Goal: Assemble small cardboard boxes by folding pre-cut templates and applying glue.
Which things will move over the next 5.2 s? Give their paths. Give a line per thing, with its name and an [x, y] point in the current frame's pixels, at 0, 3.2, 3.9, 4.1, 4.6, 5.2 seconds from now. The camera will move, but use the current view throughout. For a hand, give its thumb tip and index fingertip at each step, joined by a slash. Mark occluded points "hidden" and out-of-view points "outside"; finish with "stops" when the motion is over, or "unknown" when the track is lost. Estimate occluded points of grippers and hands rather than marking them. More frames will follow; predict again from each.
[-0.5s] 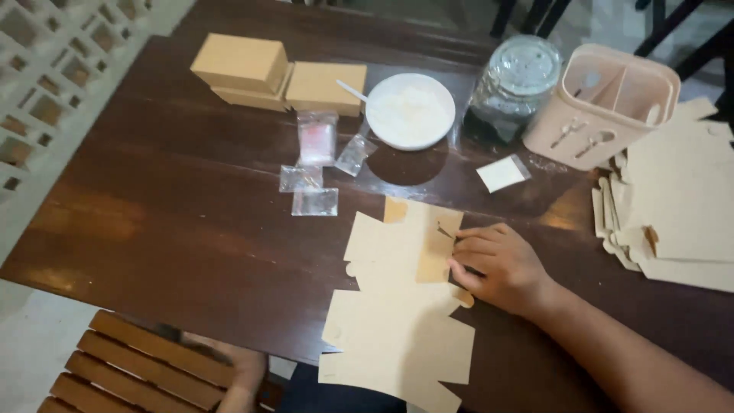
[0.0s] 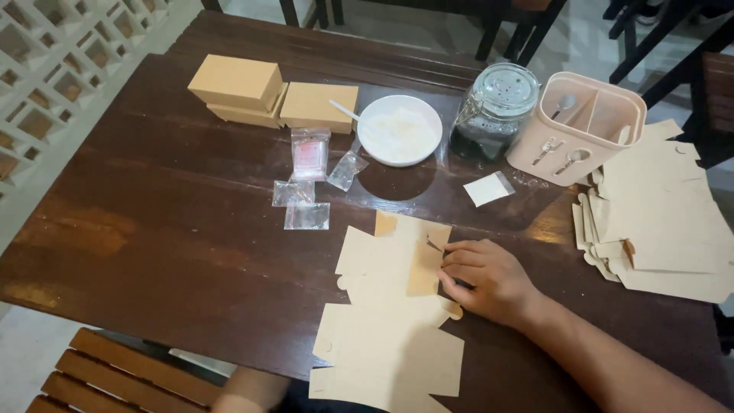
flat pre-cut cardboard box template: [392, 312] [390, 311] [392, 298] [388, 299] [397, 276] [399, 291]
right hand: [442, 272]/[446, 276] [431, 280]/[439, 270] [432, 260]/[446, 252] [438, 243]/[446, 239] [440, 231]/[443, 232] [433, 237]/[447, 238]

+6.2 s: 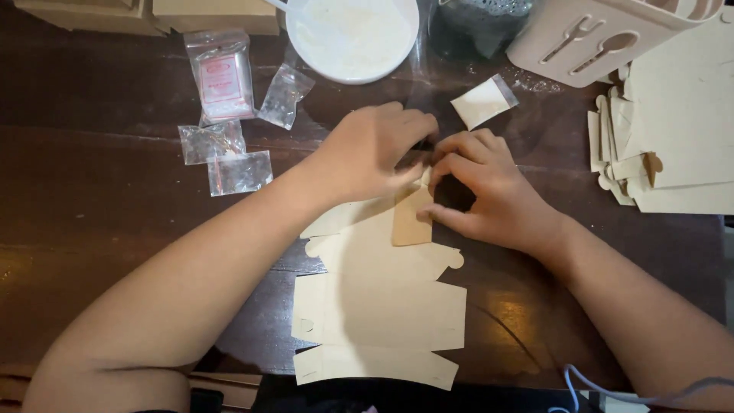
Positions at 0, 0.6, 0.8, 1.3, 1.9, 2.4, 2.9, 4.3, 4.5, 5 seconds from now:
flat pre-cut cardboard box template: [380, 267] [380, 268] [380, 269] [379, 267] [403, 264] stops
left hand: [426, 167]/[426, 142] [429, 163]/[426, 141] [429, 165]/[428, 139] [433, 164]/[430, 136] [444, 158]/[439, 130] [443, 167]/[440, 128] [449, 186]/[442, 130] [445, 184]/[443, 129] [444, 176]/[442, 130] [445, 176]/[444, 129]
right hand: [420, 210]/[436, 188] [416, 222]/[438, 190] [417, 231]/[439, 189] [420, 228]/[447, 192] [430, 237]/[462, 181] [433, 224]/[456, 176] [432, 232]/[455, 174] [435, 188]/[441, 159] [428, 220]/[439, 163] [434, 213]/[440, 162]

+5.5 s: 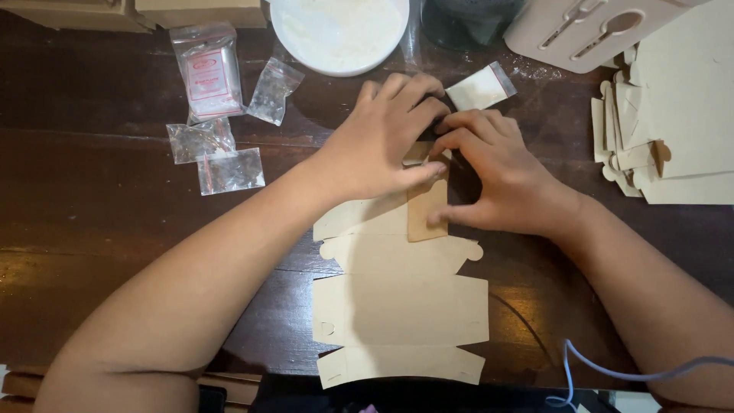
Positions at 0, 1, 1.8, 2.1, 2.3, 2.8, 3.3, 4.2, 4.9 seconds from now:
left hand: [445, 168]/[440, 120] [450, 176]/[442, 120] [450, 176]/[450, 105] [449, 173]/[442, 107] [449, 175]/[443, 104] [449, 178]/[446, 99] [447, 177]/[448, 104] stops
right hand: [430, 222]/[434, 156] [429, 206]/[434, 156] [461, 150]/[460, 120] [450, 153]/[452, 94] [450, 153]/[452, 89] [457, 149]/[453, 89] [457, 147]/[457, 88] [464, 133]/[461, 84] [469, 127]/[465, 82]

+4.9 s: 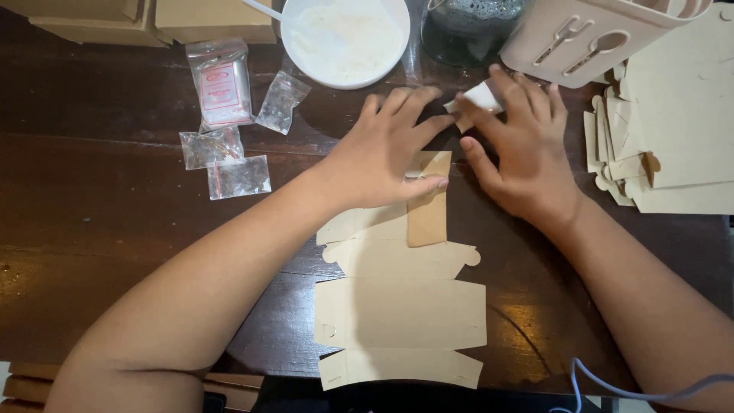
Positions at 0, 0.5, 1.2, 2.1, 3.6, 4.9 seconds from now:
left hand: [446, 184]/[452, 118] [445, 183]/[452, 119] [445, 184]/[450, 120] [445, 183]/[442, 113] [446, 182]/[440, 86] [447, 183]/[446, 95]
right hand: [467, 138]/[462, 95] [476, 131]/[478, 96] [481, 130]/[482, 97] [456, 155]/[452, 101] [454, 157]/[453, 99] [459, 144]/[479, 84]

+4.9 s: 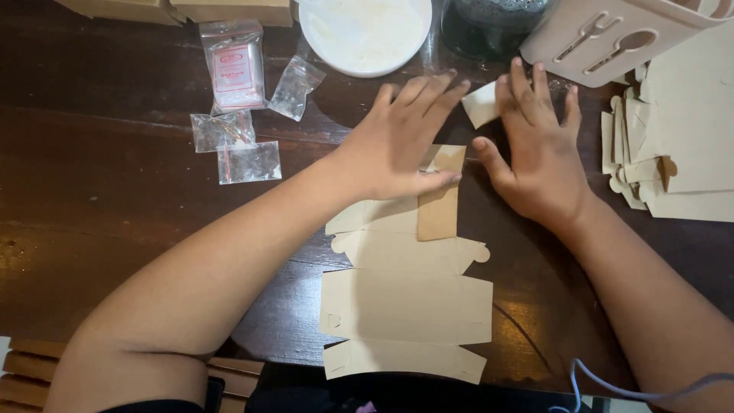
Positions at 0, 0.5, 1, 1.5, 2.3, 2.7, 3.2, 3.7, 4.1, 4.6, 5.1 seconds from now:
left hand: [459, 178]/[464, 88] [461, 177]/[481, 102] [460, 176]/[474, 108] [460, 177]/[457, 98] [447, 164]/[455, 97] [453, 157]/[455, 98] [448, 184]/[461, 101] stops
right hand: [475, 139]/[498, 79] [475, 140]/[480, 92] [480, 135]/[487, 82] [482, 133]/[499, 73] [464, 164]/[460, 147] [436, 189]/[476, 177] [441, 228]/[470, 171] [442, 231]/[469, 163] [442, 196]/[465, 163] [446, 185]/[460, 166] [443, 234]/[459, 160]

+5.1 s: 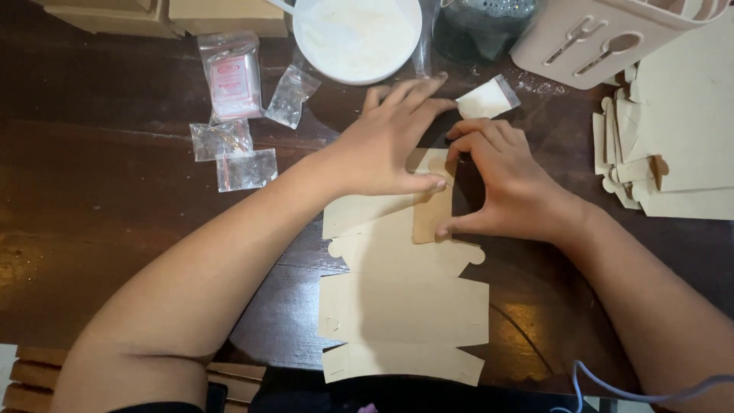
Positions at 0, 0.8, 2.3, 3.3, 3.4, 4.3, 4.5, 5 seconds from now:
right hand: [439, 236]/[453, 163] [441, 189]/[446, 149] [444, 184]/[441, 149] [434, 244]/[435, 155] [435, 230]/[437, 155] [435, 212]/[438, 156] [436, 219]/[437, 158] [436, 229]/[438, 158]

